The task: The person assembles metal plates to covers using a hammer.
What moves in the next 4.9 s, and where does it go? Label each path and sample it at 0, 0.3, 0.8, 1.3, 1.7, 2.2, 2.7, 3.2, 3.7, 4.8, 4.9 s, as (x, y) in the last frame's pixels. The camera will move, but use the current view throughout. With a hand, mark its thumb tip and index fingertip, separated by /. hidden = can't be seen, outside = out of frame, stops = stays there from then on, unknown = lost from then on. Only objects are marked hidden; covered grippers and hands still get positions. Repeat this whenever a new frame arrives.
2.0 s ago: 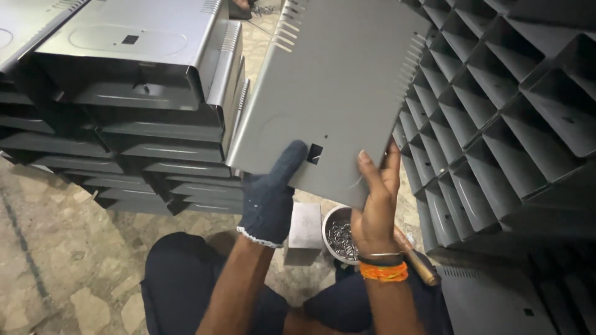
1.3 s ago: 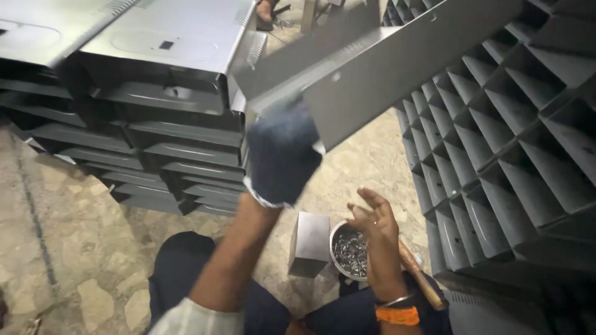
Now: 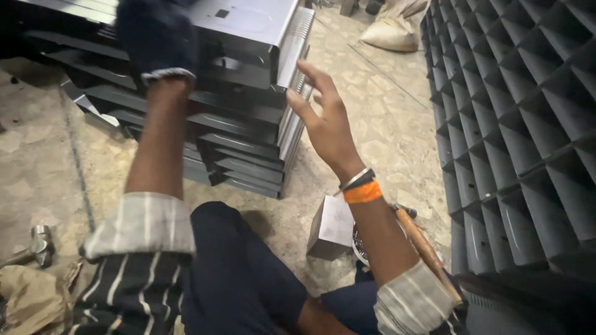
small metal screw: hidden hidden hidden hidden (368, 247) (354, 239) (321, 237) (324, 246) stops
small metal screw: hidden hidden hidden hidden hidden hidden hidden hidden (351, 234) (339, 229) (339, 229)
left hand: (166, 5)/(169, 8) (148, 12)/(140, 7) (294, 211)/(288, 205) (311, 228)/(311, 222) (311, 229)/(311, 224) (311, 230)/(311, 224) (313, 231)/(310, 226) stops
right hand: (292, 98)/(301, 64) (349, 175)/(353, 158) (358, 254)/(363, 239) (365, 253)/(366, 250) (368, 249)/(371, 250) (361, 246)/(358, 240) (336, 253)/(325, 239) (359, 254)/(358, 241) (351, 239)/(353, 233) (378, 246)/(377, 239) (385, 257)/(384, 250)

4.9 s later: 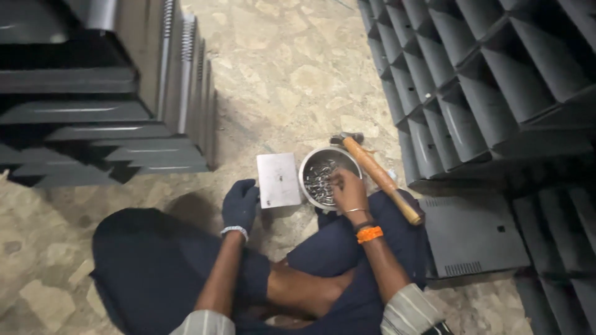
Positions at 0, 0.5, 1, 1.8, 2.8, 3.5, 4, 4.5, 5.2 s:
grey vented metal cover: (472, 235) (472, 235) (472, 235) (547, 244) (386, 72) (277, 145) (276, 150) stops
left hand: (255, 189)/(253, 182) (251, 180)/(250, 175) (282, 188)/(280, 180) (470, 286)/(488, 251) (354, 128)/(321, 96) (242, 181)/(242, 159) (241, 184)/(241, 161) stops
right hand: (335, 184)/(332, 177) (403, 166)/(400, 168) (422, 239)/(445, 217) (594, 277)/outside (401, 165)/(426, 119) (318, 209)/(329, 174) (314, 212)/(326, 178) stops

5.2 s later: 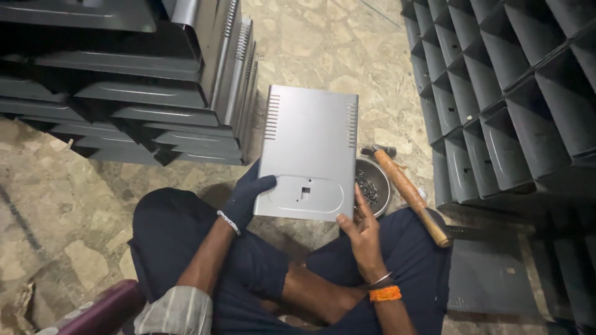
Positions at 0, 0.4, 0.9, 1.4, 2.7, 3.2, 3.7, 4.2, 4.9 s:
wooden-handled hammer: (409, 194) (409, 194) (409, 194) (403, 190) (342, 236) (331, 248) (332, 244) (406, 221) (338, 231)
right hand: (338, 216)/(354, 186) (341, 214)/(355, 186) (343, 214)/(355, 187) (392, 184)/(403, 170) (329, 253)/(337, 243) (320, 261)/(336, 255) (320, 257)/(334, 252) (364, 233)/(375, 223) (332, 247)/(342, 242)

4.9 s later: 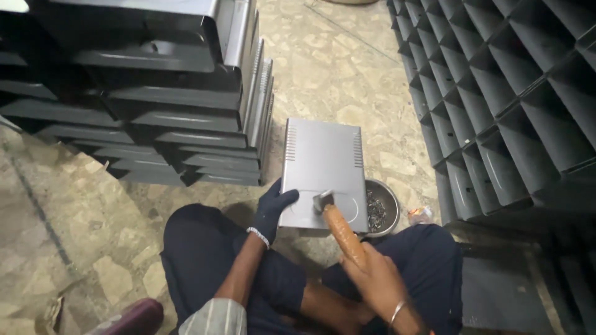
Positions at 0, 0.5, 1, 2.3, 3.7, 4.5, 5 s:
grey vented metal cover: (323, 175) (322, 175) (319, 177) (311, 171) outside (130, 7) hidden
wooden-handled hammer: (349, 242) (356, 234) (372, 235) (412, 217) stops
left hand: (296, 195)/(295, 178) (294, 193)/(292, 177) (294, 197)/(293, 180) (289, 188)/(292, 176) outside (290, 204)/(295, 195) (298, 218)/(294, 202)
right hand: (344, 257)/(354, 253) (346, 247)/(358, 243) (362, 233)/(371, 236) (370, 185)/(372, 181) (377, 93)/(373, 69) (354, 221)/(363, 204) (358, 218)/(360, 216)

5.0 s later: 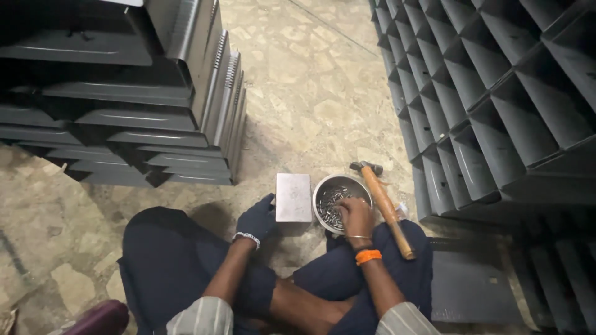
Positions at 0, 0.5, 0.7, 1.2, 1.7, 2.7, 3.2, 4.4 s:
grey vented metal cover: (473, 282) (473, 282) (473, 282) (473, 282) (473, 282) (470, 287) (488, 275) (335, 124)
small metal screw: hidden (338, 204) (309, 204) (286, 209) (284, 215) (284, 215) (284, 215) hidden
left hand: (276, 211)/(272, 195) (275, 211)/(271, 194) (274, 208)/(271, 195) (277, 206)/(271, 194) (278, 209)/(272, 196) (271, 207)/(266, 188) (266, 206)/(262, 188) (280, 158)/(283, 142)
right hand: (336, 209)/(338, 207) (338, 205)/(337, 203) (317, 208)/(311, 203) (293, 212)/(286, 198) (308, 202)/(304, 198) (462, 328)/(453, 314) (493, 319)/(505, 313) (419, 113)/(407, 97)

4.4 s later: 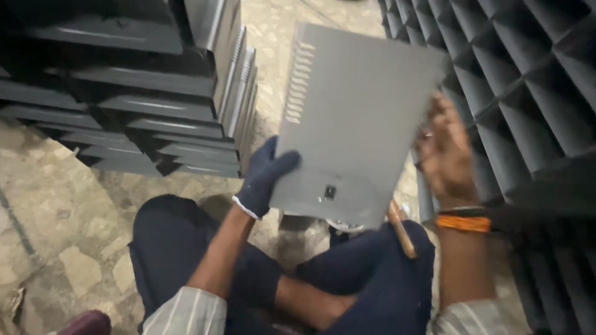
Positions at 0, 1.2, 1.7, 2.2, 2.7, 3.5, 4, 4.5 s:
grey vented metal cover: (354, 126) (300, 164) (300, 166) (300, 166) (301, 168) (303, 171) (300, 169) (298, 168)
wooden-handled hammer: (395, 216) (395, 216) (395, 216) (395, 216) (395, 216) (390, 203) (363, 229) (329, 247)
left hand: (295, 157)/(297, 142) (263, 192)/(269, 169) (264, 193)/(268, 171) stops
right hand: (435, 120)/(423, 103) (330, 225)/(337, 201) (331, 225)/(340, 201) (331, 225)/(340, 201) (334, 225)/(340, 202) (380, 195)/(389, 186) (351, 241)/(361, 235) (314, 263)/(326, 259)

